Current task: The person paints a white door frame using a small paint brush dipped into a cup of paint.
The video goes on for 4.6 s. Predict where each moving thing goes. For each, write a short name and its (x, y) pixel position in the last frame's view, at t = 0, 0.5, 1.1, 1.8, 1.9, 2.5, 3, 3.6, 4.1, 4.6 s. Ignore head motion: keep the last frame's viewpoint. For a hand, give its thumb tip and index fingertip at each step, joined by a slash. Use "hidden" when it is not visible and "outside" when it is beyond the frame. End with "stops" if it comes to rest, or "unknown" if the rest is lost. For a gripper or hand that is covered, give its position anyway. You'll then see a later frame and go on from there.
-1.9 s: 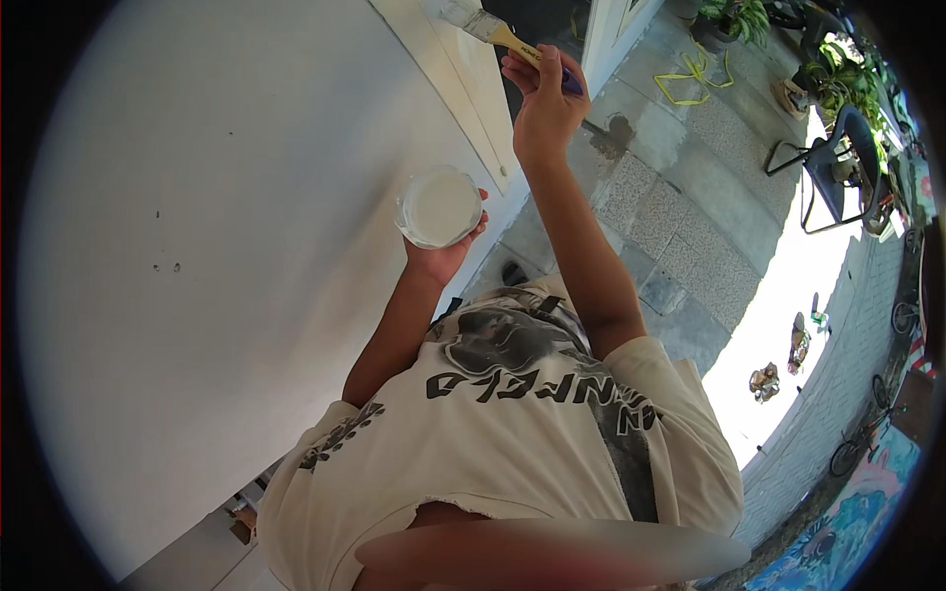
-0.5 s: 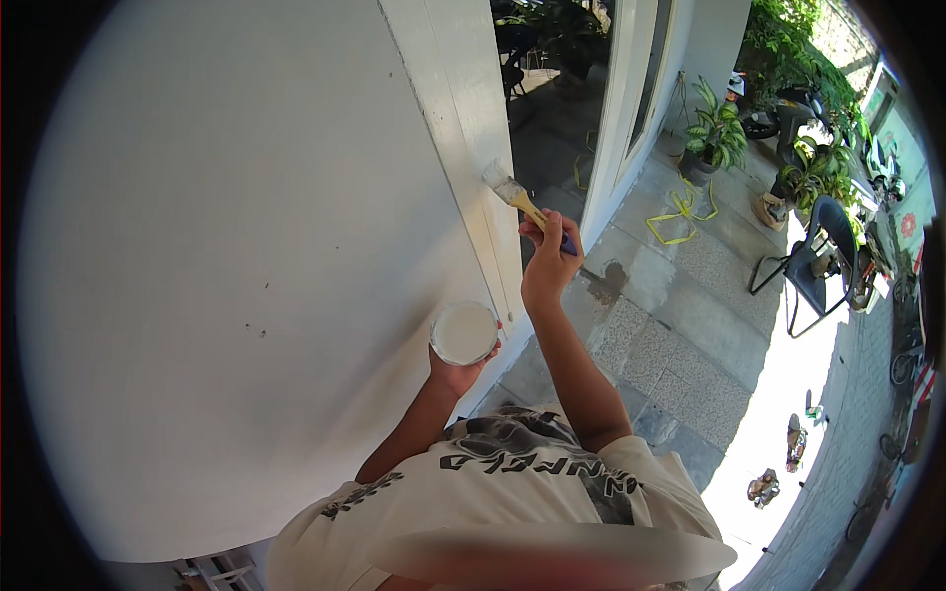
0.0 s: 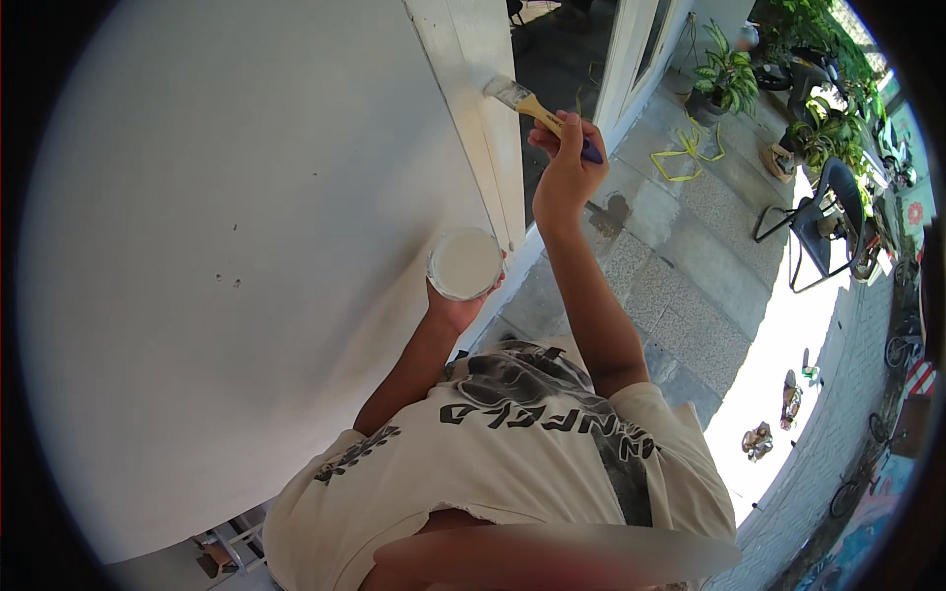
small paint brush with wooden purple-tipped handle: (544, 117) (541, 187) (547, 196) (552, 46) (556, 92) outside (550, 172) (547, 200) (545, 181) (601, 246)
left hand: (445, 245)/(482, 237) (446, 245)/(483, 238) (446, 244)/(481, 238) (456, 235)/(494, 228) (457, 236)/(493, 228) (451, 238)/(490, 231) (447, 245)/(484, 239) (448, 250)/(485, 243) (449, 250)/(486, 242) (465, 248)/(501, 241)
right hand: (571, 117)/(555, 121) (560, 180)/(549, 185) (566, 187)/(556, 191) (584, 48)/(569, 52) (586, 89)/(572, 94) outside (565, 165)/(557, 175) (563, 190)/(555, 197) (560, 174)/(552, 180) (618, 244)/(609, 247)

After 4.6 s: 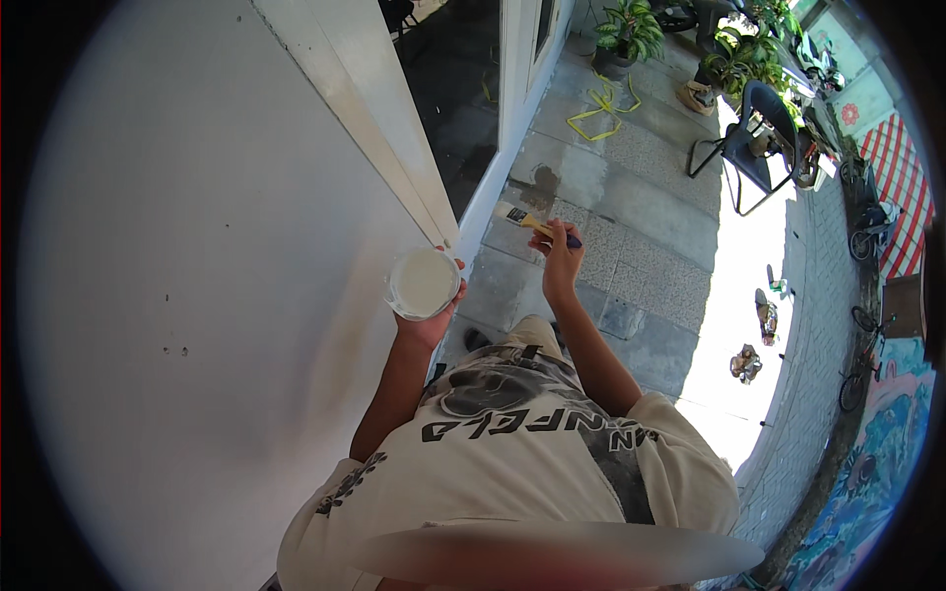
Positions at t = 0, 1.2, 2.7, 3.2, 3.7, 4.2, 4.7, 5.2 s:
small paint brush with wooden purple-tipped handle: (540, 226) (690, 288) (519, 263) (474, 265) (480, 260) (504, 263) (499, 273) (531, 261)
clear plastic cup of white paint: (423, 284) (556, 294) (478, 254) (465, 263) (469, 256) (470, 253) (464, 255) (472, 252)
left hand: (405, 266)/(438, 248) (544, 281)/(576, 270) (435, 237)/(472, 224) (435, 241)/(468, 230) (425, 240)/(463, 224) (429, 245)/(464, 236) (426, 247)/(460, 239) (433, 249)/(469, 236)
right hand: (557, 220)/(548, 225) (711, 288)/(696, 288) (513, 255)/(526, 238) (458, 281)/(464, 264) (467, 265)/(478, 246) (500, 257)/(512, 247) (495, 272)/(509, 261) (538, 258)/(548, 249)

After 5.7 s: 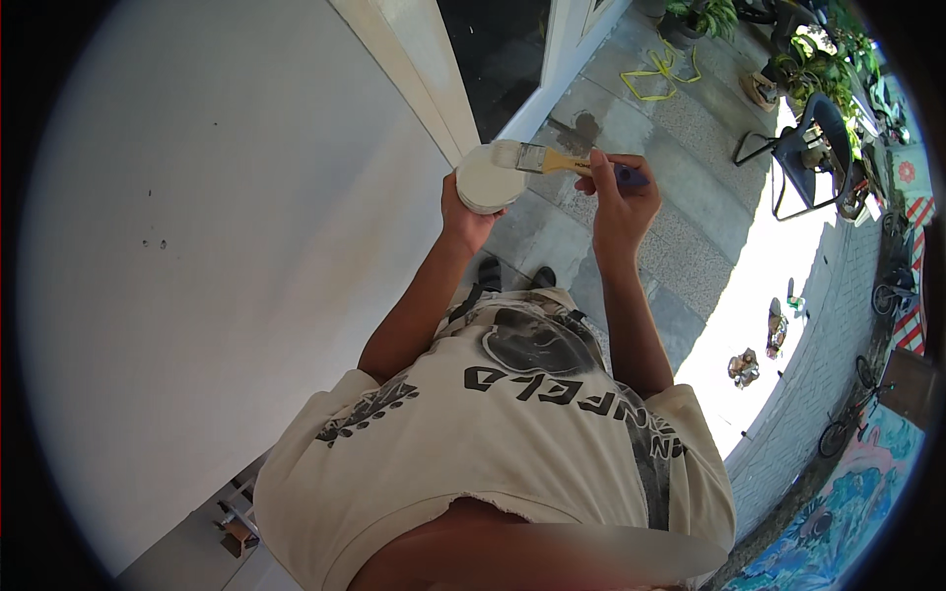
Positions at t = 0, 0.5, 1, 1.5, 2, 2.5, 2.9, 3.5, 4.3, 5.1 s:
small paint brush with wooden purple-tipped handle: (571, 163) (512, 102) (495, 112) (497, 105) (485, 61) (492, 2) (493, 86) (491, 119) (489, 72) outside
clear plastic cup of white paint: (491, 177) (428, 197) (412, 196) (408, 191) stops
left hand: (455, 168)/(490, 161) (405, 187)/(443, 179) (394, 181)/(432, 179) (392, 173)/(431, 172) (397, 172)/(430, 168) (394, 171)/(429, 168) (396, 169)/(431, 169) (399, 172)/(432, 170) (393, 172)/(428, 168) (389, 171)/(426, 167)
right hand: (592, 156)/(596, 158) (541, 103)/(530, 100) (512, 107)/(507, 110) (512, 99)/(507, 102) (505, 61)/(500, 62) (514, 5)/(507, 7) (507, 79)/(504, 86) (506, 114)/(500, 123) (509, 64)/(503, 71) outside

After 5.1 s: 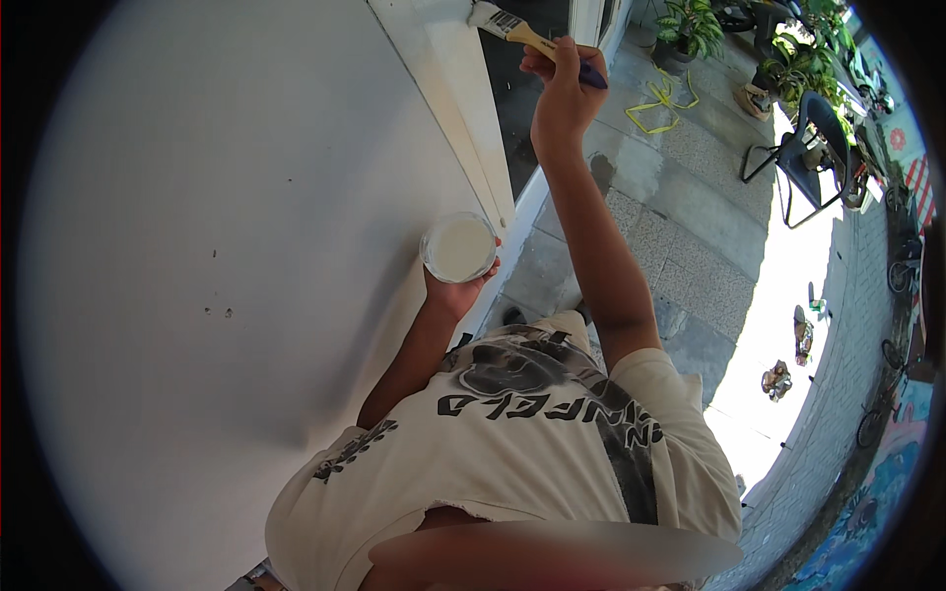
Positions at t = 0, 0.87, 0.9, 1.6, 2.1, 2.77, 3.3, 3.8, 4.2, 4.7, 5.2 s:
small paint brush with wooden purple-tipped handle: (537, 43) (530, 93) (533, 112) (533, 103) (532, 43) (548, 119) (566, 168) (541, 196) (572, 185) (601, 190) (606, 194)
clear plastic cup of white paint: (460, 247) (464, 250) (465, 250) (462, 253) (464, 253) (461, 249) (485, 236) (520, 216) (539, 206) (544, 202) (532, 196)
left hand: (440, 232)/(476, 227) (448, 233)/(483, 226) (448, 233)/(483, 227) (445, 237)/(481, 231) (449, 238)/(483, 232) (444, 233)/(482, 229) (452, 225)/(490, 217) (487, 198)/(515, 183) (506, 191)/(532, 172) (502, 211)/(528, 183) (493, 209)/(519, 183)
right hand: (562, 38)/(554, 47) (555, 90)/(547, 98) (553, 107)/(546, 115) (552, 99)/(546, 107) (568, 43)/(559, 53) (573, 117)/(566, 126) (597, 147)/(585, 143) (536, 214)/(537, 195) (574, 207)/(568, 186) (601, 196)/(599, 178) (611, 205)/(601, 183)

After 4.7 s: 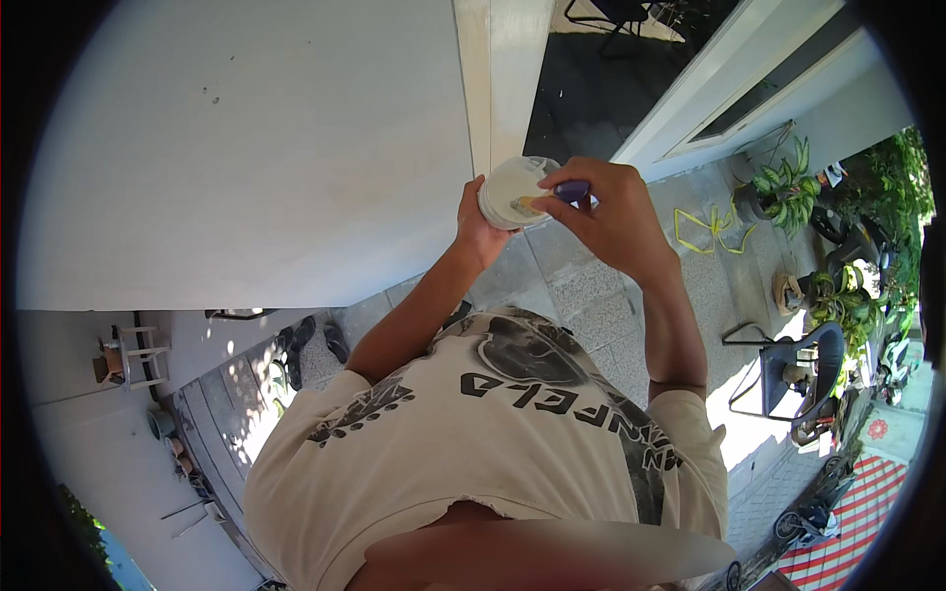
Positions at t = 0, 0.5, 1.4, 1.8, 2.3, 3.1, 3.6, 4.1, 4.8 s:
small paint brush with wooden purple-tipped handle: (547, 199) (547, 204) (569, 206) (565, 214) (565, 185) (582, 91) (568, 111) (576, 90) (566, 126)
clear plastic cup of white paint: (517, 194) (514, 184) (526, 186) (524, 187) (516, 179) (448, 188) (431, 189) stops
left hand: (479, 175)/(518, 170) (476, 170)/(513, 167) (485, 168)/(526, 161) (485, 167)/(526, 161) (478, 163)/(515, 163) (427, 160)/(461, 173) (417, 159)/(446, 174) (423, 155)/(449, 169) (426, 159)/(453, 173)
right hand: (543, 204)/(552, 190) (545, 216)/(550, 194) (566, 221)/(570, 202) (560, 224)/(565, 202) (565, 187)/(570, 177) (607, 111)/(596, 105) (591, 128)/(581, 124) (596, 109)/(588, 105) (588, 134)/(582, 134)

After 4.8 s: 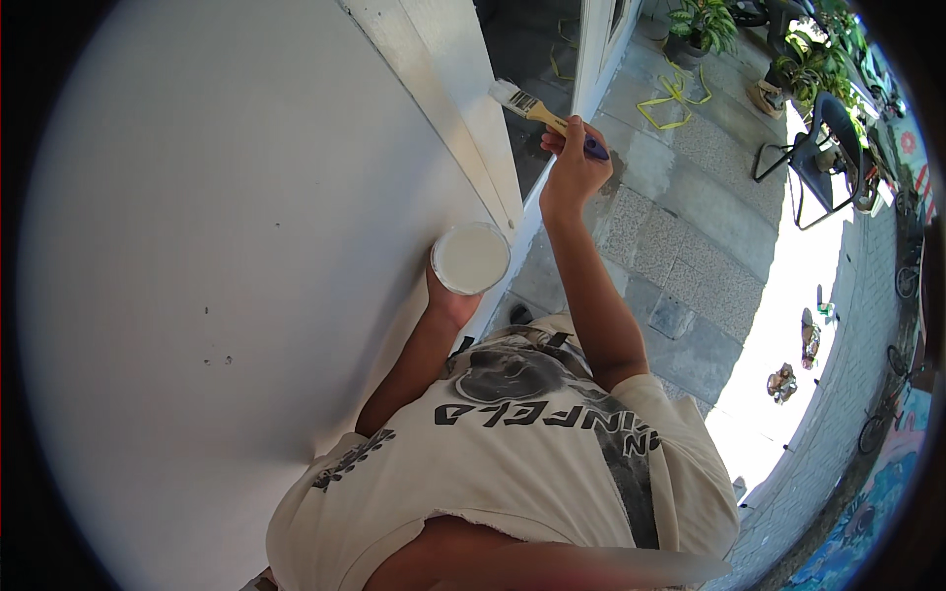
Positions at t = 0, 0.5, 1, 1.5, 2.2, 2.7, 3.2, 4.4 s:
small paint brush with wooden purple-tipped handle: (550, 120) (530, 22) (581, 50) outside outside outside (517, 40) (507, 50)
clear plastic cup of white paint: (470, 259) (475, 258) (475, 256) (485, 255) (506, 265) (481, 280) (508, 224) (492, 229)
left hand: (443, 239)/(475, 232) (447, 239)/(479, 233) (446, 237)/(482, 230) (452, 241)/(486, 225) (474, 271)/(495, 233) (442, 274)/(466, 242) (478, 227)/(502, 187) (464, 236)/(487, 195)
right hand: (575, 113)/(567, 116) (565, 24)/(552, 26) (608, 54)/(603, 41) outside (541, 8)/outside outside (540, 56)/(532, 45) (531, 68)/(518, 59)

